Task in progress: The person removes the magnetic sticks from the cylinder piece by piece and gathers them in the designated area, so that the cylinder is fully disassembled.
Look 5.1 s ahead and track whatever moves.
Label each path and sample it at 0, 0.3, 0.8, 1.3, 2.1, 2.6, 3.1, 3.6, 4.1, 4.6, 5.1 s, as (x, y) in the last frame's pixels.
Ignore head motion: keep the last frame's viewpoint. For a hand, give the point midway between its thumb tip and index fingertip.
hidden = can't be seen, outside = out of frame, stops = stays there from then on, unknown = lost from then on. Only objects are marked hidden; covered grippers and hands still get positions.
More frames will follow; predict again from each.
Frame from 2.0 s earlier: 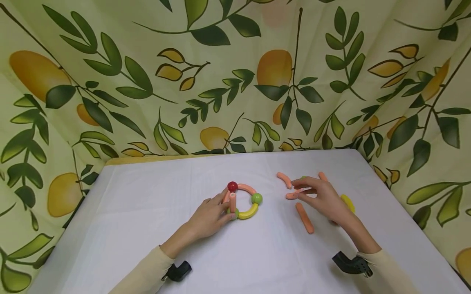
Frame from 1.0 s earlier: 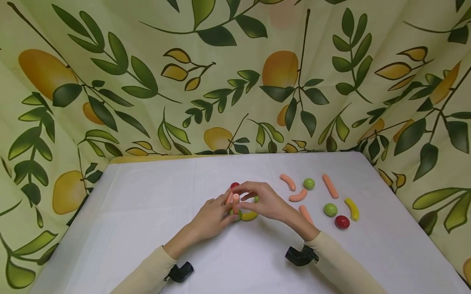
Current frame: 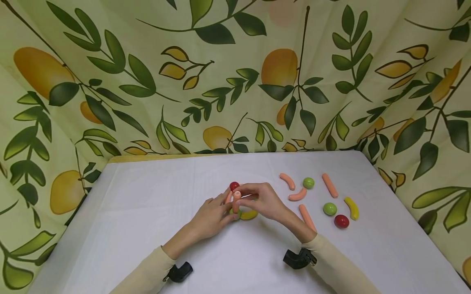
straight pink magnetic stick: (236, 203) (239, 199) (244, 197) (252, 189) (293, 182) (324, 176) (337, 178) (338, 183) stops
right hand: (236, 199) (240, 194) (247, 189) (257, 182) (299, 173) (329, 165) (343, 167) (341, 173) (339, 175) (344, 174) (336, 173)

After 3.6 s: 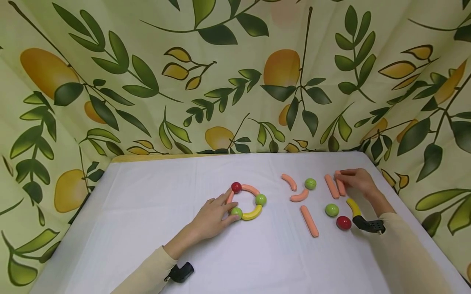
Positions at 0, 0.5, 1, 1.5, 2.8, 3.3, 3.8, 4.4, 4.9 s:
green magnetic ball: (236, 213) (236, 213) (236, 213) (236, 213) (236, 215) (246, 218) (255, 220) stops
green magnetic ball: (261, 199) (261, 199) (261, 199) (261, 199) (260, 199) (254, 192) (246, 193) stops
red magnetic ball: (236, 187) (236, 187) (236, 187) (236, 187) (236, 189) (228, 198) (226, 211) stops
curved yellow magnetic stick: (253, 214) (253, 214) (253, 214) (253, 214) (253, 215) (257, 207) stops
curved pink magnetic stick: (230, 198) (230, 198) (230, 198) (230, 198) (229, 206) (231, 214) (239, 224) (244, 225) (244, 225)
curved pink magnetic stick: (250, 189) (250, 189) (250, 189) (250, 189) (250, 189) (239, 189) (231, 197) stops
left hand: (240, 213) (241, 214) (241, 213) (240, 205) (241, 192) (232, 201) (230, 215) (247, 221) (249, 223)
right hand: (344, 174) (341, 176) (346, 175) (338, 174) (263, 200) (259, 193) (255, 193) (257, 224) (255, 225)

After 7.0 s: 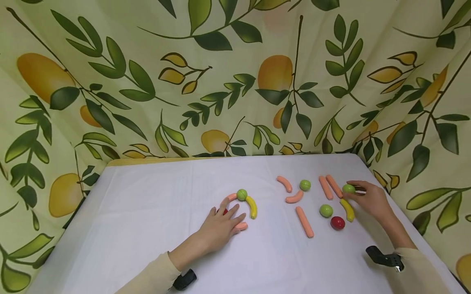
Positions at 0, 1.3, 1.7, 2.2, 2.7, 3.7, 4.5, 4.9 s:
curved pink magnetic stick: (241, 226) (241, 226) (241, 226) (241, 226) (241, 226) (233, 224) (233, 236) (237, 237)
left hand: (245, 225) (245, 224) (237, 212) (231, 210) stops
right hand: (350, 191) (356, 191) (345, 187) (314, 195) (270, 209) (236, 229) (237, 237) (243, 241)

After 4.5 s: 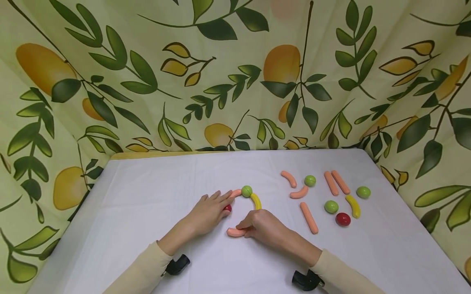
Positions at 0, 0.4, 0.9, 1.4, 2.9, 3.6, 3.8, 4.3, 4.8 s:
green magnetic ball: (247, 191) (247, 191) (247, 191) (247, 191) (247, 191) (242, 192) (241, 192) (245, 195) (234, 192)
curved yellow magnetic stick: (257, 201) (257, 201) (257, 201) (257, 201) (257, 201) (254, 203) (254, 203) (254, 203) (247, 196)
curved pink magnetic stick: (237, 233) (241, 233) (264, 216) (314, 193) (374, 212) stops
curved pink magnetic stick: (235, 194) (235, 194) (235, 194) (235, 194) (235, 194) (232, 196) (234, 194) (227, 201) (221, 208)
right hand: (241, 233) (246, 237) (269, 222) (320, 199) (381, 214) (344, 202) (321, 204) (262, 213) (243, 223)

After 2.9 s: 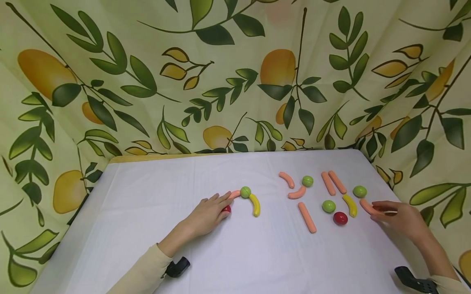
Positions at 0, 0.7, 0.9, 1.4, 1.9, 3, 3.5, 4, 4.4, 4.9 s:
green magnetic ball: (245, 192) (241, 193) (240, 193) (243, 196) (232, 193) (219, 201) hidden hidden hidden hidden
red magnetic ball: (226, 210) (224, 214) (224, 216) (222, 215) (223, 218) (244, 219) (252, 216) stops
curved yellow magnetic stick: (256, 204) (253, 204) (253, 204) (253, 204) (246, 197) (232, 193) (239, 192) stops
curved pink magnetic stick: (235, 194) (230, 196) (233, 195) (227, 202) (220, 209) (228, 218) (243, 219) stops
left hand: (233, 208) (232, 210) (234, 203) (246, 198) (237, 194) (225, 204) (237, 208) (242, 208) stops
right hand: (377, 213) (340, 201) (318, 203) (261, 213) (242, 223) (242, 224) (251, 221) stops

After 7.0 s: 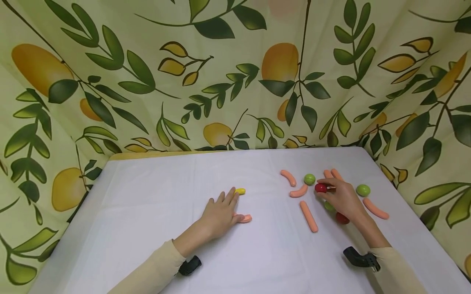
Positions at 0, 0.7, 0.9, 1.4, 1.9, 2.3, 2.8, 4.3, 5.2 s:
curved yellow magnetic stick: (240, 191) (240, 191) (240, 191) (240, 191) (236, 192) (234, 193) (235, 196) (241, 200) (267, 173)
curved pink magnetic stick: (244, 218) (244, 218) (244, 218) (244, 218) (239, 218) (241, 219) (237, 223) (231, 226) (230, 227)
left hand: (243, 206) (243, 207) (243, 207) (240, 198) (236, 209) (240, 214) (236, 216) (234, 207) (234, 207)
right hand: (322, 190) (323, 191) (324, 189) (314, 188) (284, 189) (256, 193) (242, 196) (242, 203) (271, 176)

